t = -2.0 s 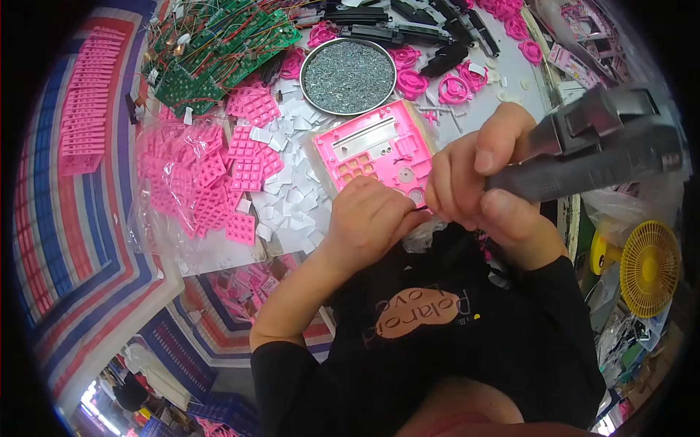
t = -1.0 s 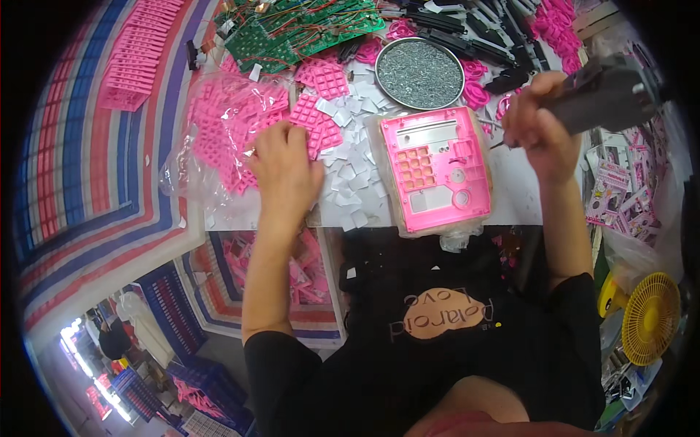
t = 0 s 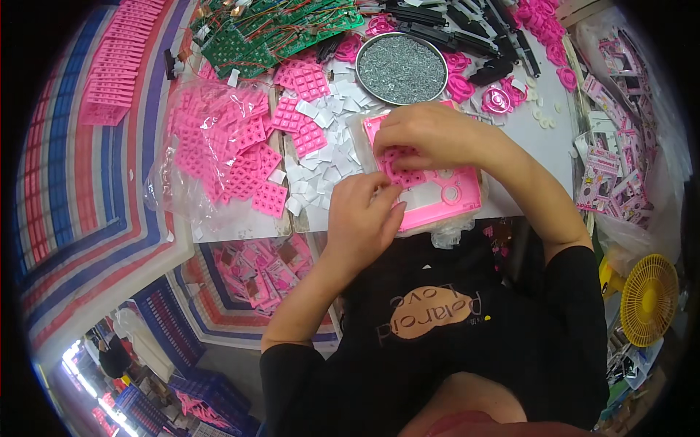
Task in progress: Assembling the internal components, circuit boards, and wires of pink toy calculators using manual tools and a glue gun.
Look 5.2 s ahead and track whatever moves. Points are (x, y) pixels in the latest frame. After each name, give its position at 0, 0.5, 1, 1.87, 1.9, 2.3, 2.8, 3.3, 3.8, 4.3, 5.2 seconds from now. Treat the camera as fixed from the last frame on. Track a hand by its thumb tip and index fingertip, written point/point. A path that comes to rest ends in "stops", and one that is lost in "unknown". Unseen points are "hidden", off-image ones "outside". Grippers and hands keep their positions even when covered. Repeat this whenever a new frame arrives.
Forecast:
grey electric screwdriver: (575, 51) (571, 31) stops
green and brown circuit board with wires: hidden hidden hidden (161, 62) (172, 62) (147, 53) (352, 169) (328, 167) (321, 166) (335, 176) (476, 281)
left hand: (396, 206)/(398, 188) (266, 100)/(252, 93) (230, 34)/(214, 47) (153, 65)/(155, 57) (150, 66)/(153, 58) (137, 77)/(134, 65) (342, 194)/(335, 167) (327, 175)/(330, 161) (320, 176)/(321, 156) (318, 190)/(338, 145) (433, 277)/(450, 264)
right hand: (399, 163)/(387, 146) (410, 238)/(396, 170) (414, 234)/(394, 171) (408, 207)/(395, 190) (408, 206)/(395, 188) (398, 200)/(386, 180) (390, 155)/(369, 127) (436, 120)/(419, 114) (446, 131)/(442, 123) (382, 129)/(382, 129) (485, 319)/(437, 221)

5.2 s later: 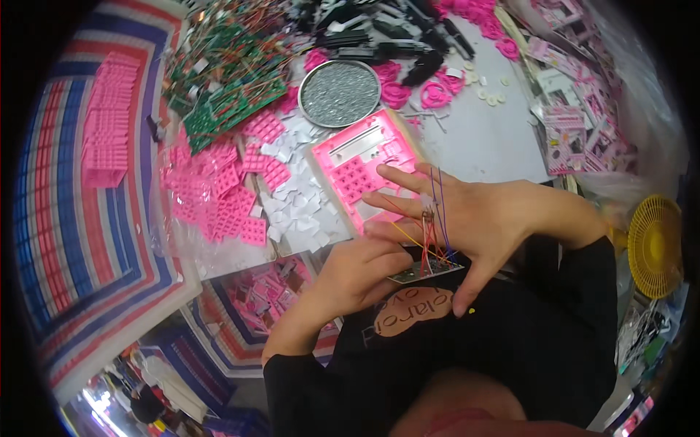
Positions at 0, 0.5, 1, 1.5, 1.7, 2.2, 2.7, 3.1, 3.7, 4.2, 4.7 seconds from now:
grey electric screwdriver: outside outside outside outside outside outside outside (433, 78) (441, 118) (449, 95) (417, 93)
green and brown circuit board with wires: (424, 269) (380, 196) (362, 179) (352, 175) (361, 174) (354, 180) (360, 174) (355, 177) stops
left hand: (400, 275)/(410, 259) (392, 259)/(394, 227) (370, 257)/(357, 227) (382, 235)/(364, 200) (357, 178)/(351, 162) (326, 75)/(315, 84) (371, 194)/(368, 192) (372, 194)/(369, 193) (373, 190)/(367, 192) (373, 198)/(367, 198) (372, 197)/(368, 196)
right hand: (455, 305)/(379, 222) (388, 195)/(366, 181) (365, 171)/(350, 153) (384, 205)/(360, 175) (386, 205)/(363, 174) (385, 212)/(357, 180) outside (346, 143)/(340, 112) (348, 178)/(346, 149) (353, 146)/(355, 120) (342, 153)/(344, 132)

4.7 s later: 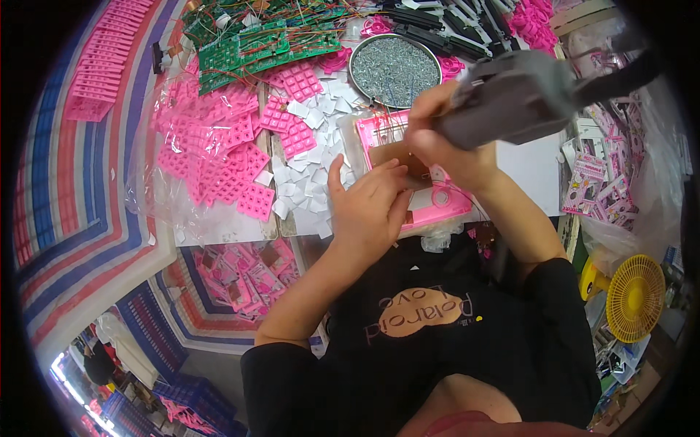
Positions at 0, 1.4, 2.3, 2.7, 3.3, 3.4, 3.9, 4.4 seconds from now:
grey electric screwdriver: (503, 107) (519, 150) (466, 109) (423, 77) hidden hidden hidden hidden
left hand: (404, 192)/(401, 190) (389, 175)/(388, 170) (416, 224)/(403, 216) (396, 215)/(393, 214) (396, 209)/(398, 201) (394, 213)/(398, 206) (395, 217)/(395, 214) (393, 210)/(391, 213)
right hand: (416, 141)/(423, 118) (415, 192)/(420, 164) (365, 151)/(370, 127) (351, 148)/(351, 122) (416, 206)/(410, 192) (414, 205)/(410, 195) (408, 208)/(402, 199) (411, 210)/(400, 189)

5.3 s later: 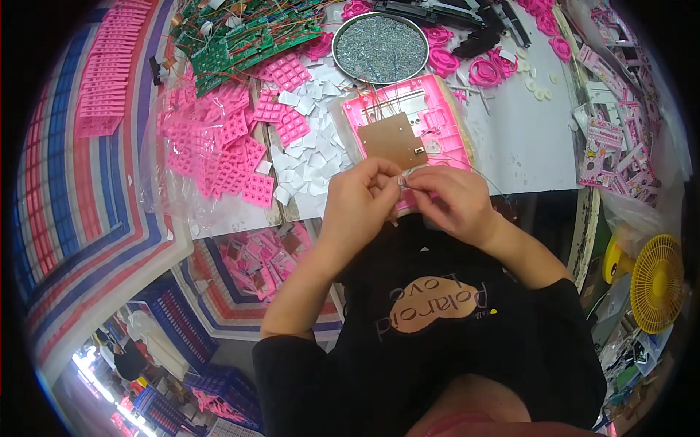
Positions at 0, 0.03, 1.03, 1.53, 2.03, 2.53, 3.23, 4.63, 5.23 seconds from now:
left hand: (397, 178)/(398, 178) (396, 176)/(398, 175) (342, 137)/(329, 128) (367, 217)/(361, 218) (360, 153)/(375, 163) (413, 200)/(415, 193) (426, 204)/(429, 190) (425, 215)/(452, 194) (419, 193)/(431, 175)
right hand: (415, 192)/(415, 183) (414, 193)/(414, 183) (413, 216)/(405, 198) (410, 198)/(404, 184) (413, 208)/(395, 186) (436, 189)/(428, 170) (455, 211)/(447, 202) (475, 208)/(467, 188) (393, 98)/(404, 93)

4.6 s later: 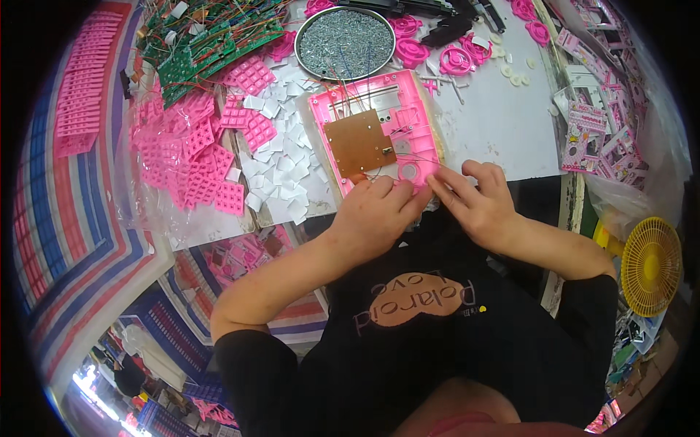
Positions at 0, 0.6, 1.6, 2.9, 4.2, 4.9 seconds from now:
left hand: (400, 211)/(426, 188) (391, 190)/(402, 170) (340, 84)/(334, 78) (371, 115)/(367, 113) (370, 104)/(364, 101) (334, 67)/(333, 58)
right hand: (451, 200)/(442, 181) (359, 94)/(371, 87) (384, 96)/(373, 84) (404, 151)/(405, 143) (399, 133)/(394, 124) (392, 126)/(382, 112)

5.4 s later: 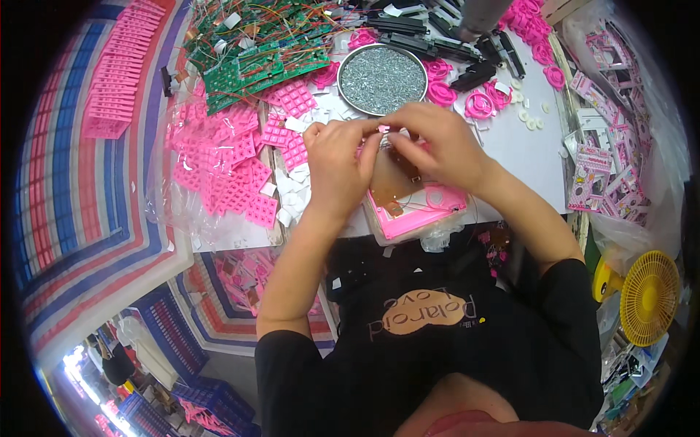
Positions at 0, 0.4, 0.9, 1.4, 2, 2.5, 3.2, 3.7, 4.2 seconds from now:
black and grey plastic slot piece: hidden hidden hidden (391, 173) (391, 173) (391, 173) (391, 173) (391, 173) (382, 157)
left hand: (376, 137)/(376, 128) (376, 147)/(376, 141) (378, 156)/(376, 148) (371, 150)/(367, 146) (374, 155)/(371, 152) (369, 158)/(368, 156) (373, 160)/(371, 159) (366, 159)/(368, 153) (365, 147)/(364, 139)
right hand: (398, 139)/(387, 120) (404, 164)/(380, 134) (448, 41)/(430, 18) (409, 141)/(419, 124) (405, 167)/(399, 143) (400, 132)/(394, 106) (399, 170)/(394, 142) (411, 167)/(400, 143) (401, 154)/(399, 136)

